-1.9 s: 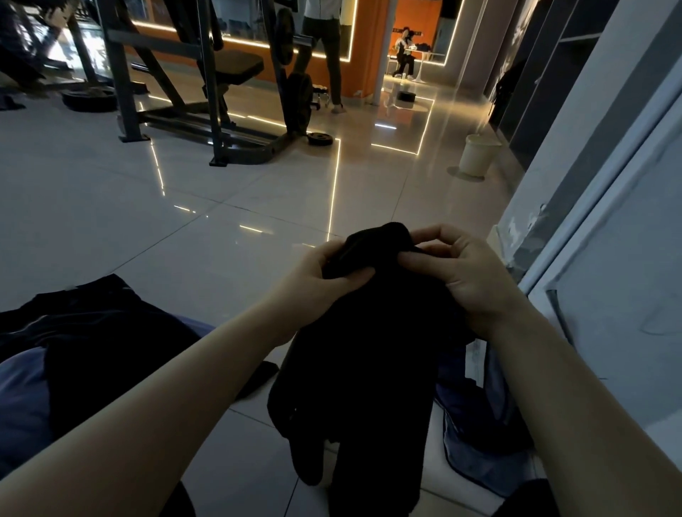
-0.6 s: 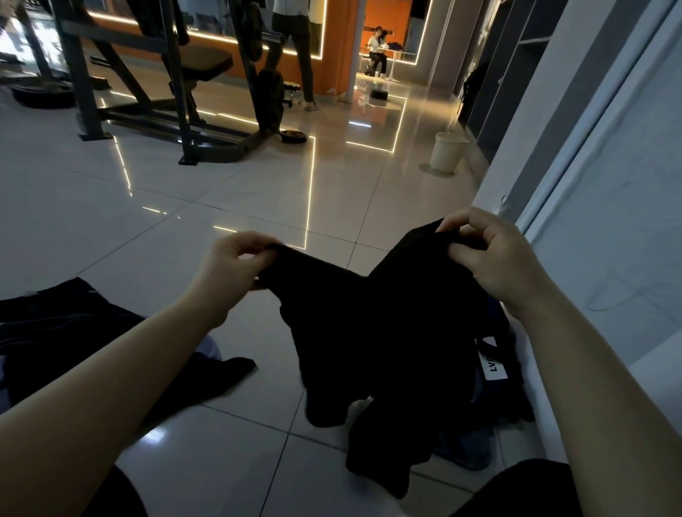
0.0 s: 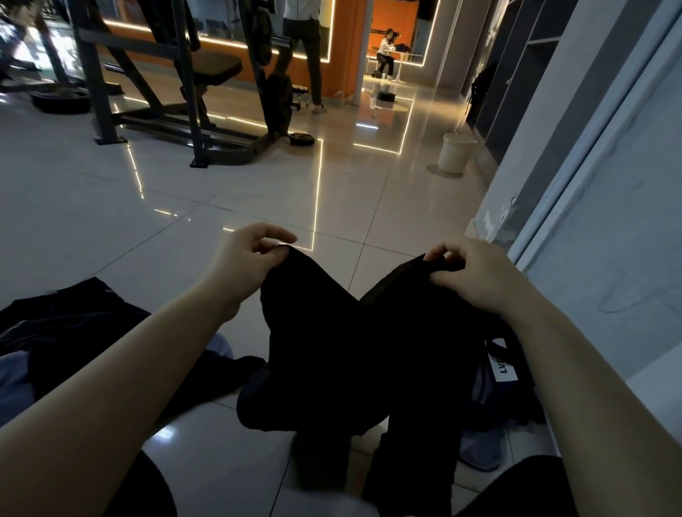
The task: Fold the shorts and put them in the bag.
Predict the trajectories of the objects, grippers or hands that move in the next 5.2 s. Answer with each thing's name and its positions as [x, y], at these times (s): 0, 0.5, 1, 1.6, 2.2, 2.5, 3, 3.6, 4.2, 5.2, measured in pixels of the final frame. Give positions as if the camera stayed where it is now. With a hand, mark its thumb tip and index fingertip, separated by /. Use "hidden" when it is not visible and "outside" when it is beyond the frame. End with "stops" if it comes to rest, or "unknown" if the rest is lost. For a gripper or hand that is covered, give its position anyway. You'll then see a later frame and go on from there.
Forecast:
black shorts: [368, 368] [344, 364] [307, 389] [329, 368] [336, 381] [344, 375] [352, 387] [312, 376] [354, 333] [372, 326]
left hand: [284, 249]/[297, 240] [263, 255]/[273, 226] [319, 285]/[354, 228] [317, 280]/[325, 257] [349, 301]/[349, 276] [315, 272]/[325, 263] [388, 291]/[389, 273] [352, 276]/[346, 266] [345, 299]/[337, 255] [349, 271]/[347, 275]
right hand: [427, 275]/[421, 262] [405, 281]/[399, 267] [327, 273]/[329, 265] [346, 260]/[341, 246] [381, 266]/[372, 240] [406, 280]/[395, 258] [411, 271]/[399, 245] [358, 257]/[348, 232] [432, 196]/[426, 181] [442, 223]/[442, 209]

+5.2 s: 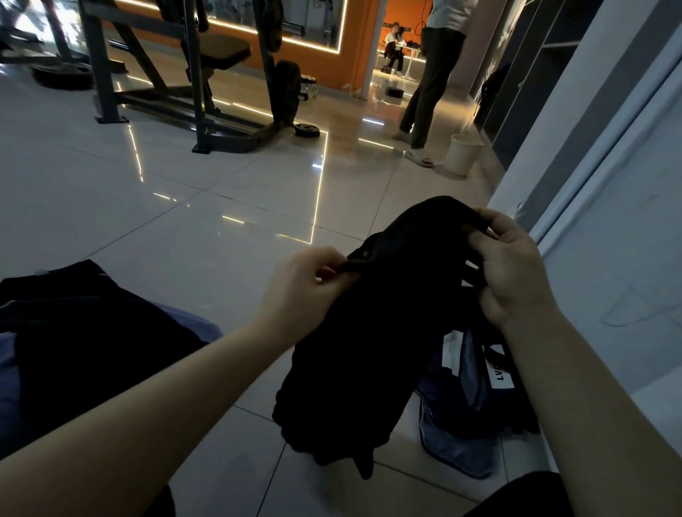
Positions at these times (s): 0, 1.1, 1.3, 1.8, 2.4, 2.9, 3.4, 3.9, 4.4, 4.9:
black shorts: [378, 330] [324, 356] [315, 362] [292, 372] [330, 353] [324, 350] [292, 371] [394, 337] [432, 353] [390, 344]
left hand: [358, 272]/[355, 275] [294, 243]/[329, 212] [319, 247]/[324, 205] [350, 284]/[328, 222] [337, 251]/[344, 243] [329, 269]/[331, 257] [348, 271]/[350, 261] [352, 313]/[352, 299] [377, 331]/[384, 307] [331, 270]/[323, 263]
right hand: [457, 227]/[460, 212] [361, 287]/[349, 272] [353, 280]/[340, 265] [354, 252]/[341, 240] [380, 235]/[371, 220] [405, 256]/[400, 248] [360, 257]/[354, 236] [445, 186]/[446, 179] [511, 200]/[503, 190] [506, 248]/[510, 250]

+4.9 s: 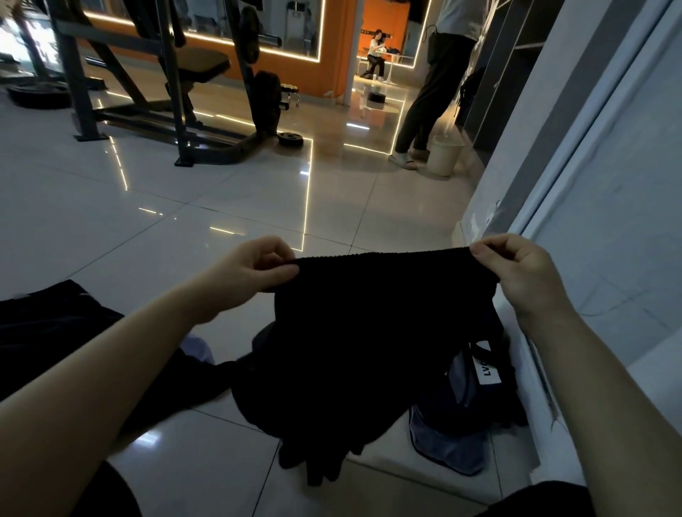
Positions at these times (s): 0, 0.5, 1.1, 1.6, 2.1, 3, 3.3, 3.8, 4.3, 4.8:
black shorts: [362, 346] [375, 384] [363, 391] [277, 376] [253, 351] [304, 373] [299, 403] [298, 379] [293, 341] [290, 402]
left hand: [300, 277]/[293, 271] [277, 464]/[309, 437] [342, 330]/[348, 311] [330, 294]/[328, 272] [217, 211]/[216, 197] [211, 271]/[221, 268] [215, 323]/[215, 329] [212, 312]/[219, 305] [199, 270]/[205, 264] [192, 267]/[213, 270]
right hand: [470, 246]/[473, 248] [440, 297]/[443, 297] [396, 289]/[396, 281] [336, 280]/[339, 253] [353, 329]/[341, 320] [392, 276]/[380, 273] [387, 321]/[384, 334] [397, 312]/[387, 304] [386, 295]/[393, 287] [381, 323]/[365, 301]

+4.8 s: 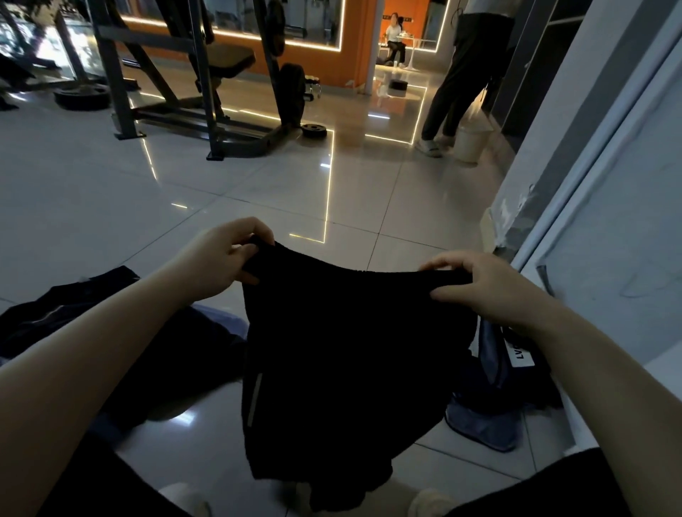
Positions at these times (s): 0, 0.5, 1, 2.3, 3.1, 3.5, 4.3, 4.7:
black shorts: [346, 362] [328, 345] [327, 303] [306, 405] [318, 367] [316, 362] [320, 356] [327, 366]
left hand: [254, 244]/[274, 245] [249, 261]/[242, 242] [238, 234]/[228, 226] [278, 357]/[277, 335] [294, 359]/[286, 341] [306, 354]/[299, 341] [331, 420]/[339, 424] [314, 439]/[315, 446]
right hand: [428, 293]/[413, 272] [424, 342]/[431, 319] [440, 255]/[456, 256] [362, 327]/[362, 319] [351, 353]/[365, 341] [364, 362]/[364, 345] [398, 376]/[384, 371] [447, 404]/[433, 399]

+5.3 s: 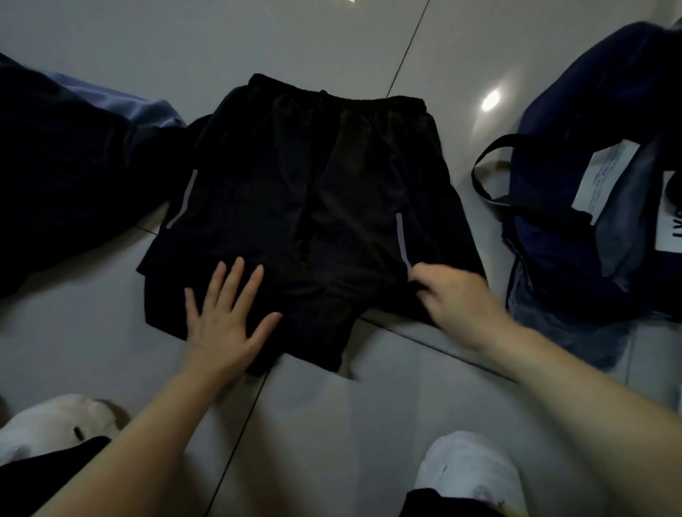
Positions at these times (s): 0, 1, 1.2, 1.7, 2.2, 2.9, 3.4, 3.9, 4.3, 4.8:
black shorts: [311, 226] [317, 224] [315, 238] [321, 230] [330, 237] [329, 239] [346, 254] [344, 247] [353, 250] [354, 250]
left hand: [274, 313]/[256, 265] [240, 301]/[251, 293] [264, 315]/[261, 301] [391, 262]/[369, 247] [312, 375]/[330, 360] [265, 324]/[284, 303] [255, 324]/[243, 291] [197, 326]/[183, 292] [184, 333]/[190, 309] [194, 317]/[208, 288]
right hand: [419, 288]/[412, 284] [498, 212]/[496, 206] [453, 255]/[474, 235] [449, 226]/[482, 235] [460, 340]/[437, 335] [481, 291]/[476, 284] [538, 301]/[520, 285] [354, 351]/[350, 292] [415, 351]/[405, 304] [373, 340]/[359, 321]

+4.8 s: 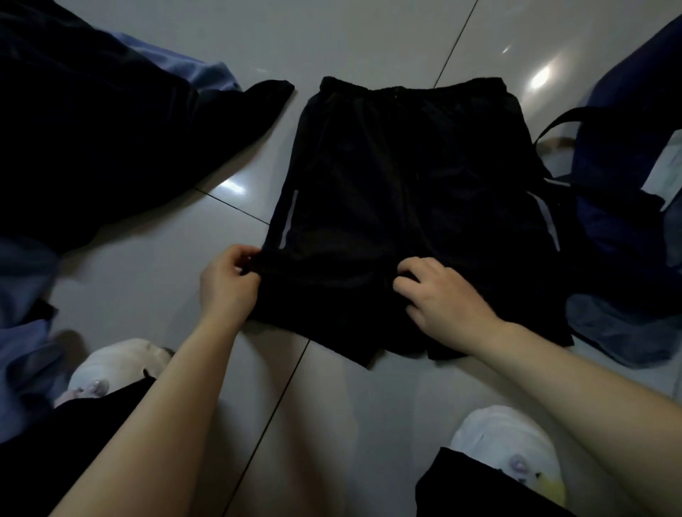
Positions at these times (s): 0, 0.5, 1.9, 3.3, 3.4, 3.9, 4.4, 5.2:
black shorts: [405, 222] [405, 220] [390, 232] [382, 247] [381, 252] [380, 269] [390, 266] hidden
left hand: [248, 277]/[261, 251] [265, 292]/[251, 255] [165, 267]/[175, 215] [178, 255]/[171, 259] [201, 291]/[198, 287] [304, 106]/[298, 93] [316, 158]/[328, 133] unknown
right hand: [416, 312]/[405, 293] [438, 346]/[416, 304] [429, 288]/[427, 276] [394, 368]/[405, 298] [385, 350]/[405, 307] [460, 117]/[469, 88] [470, 166]/[485, 148] unknown

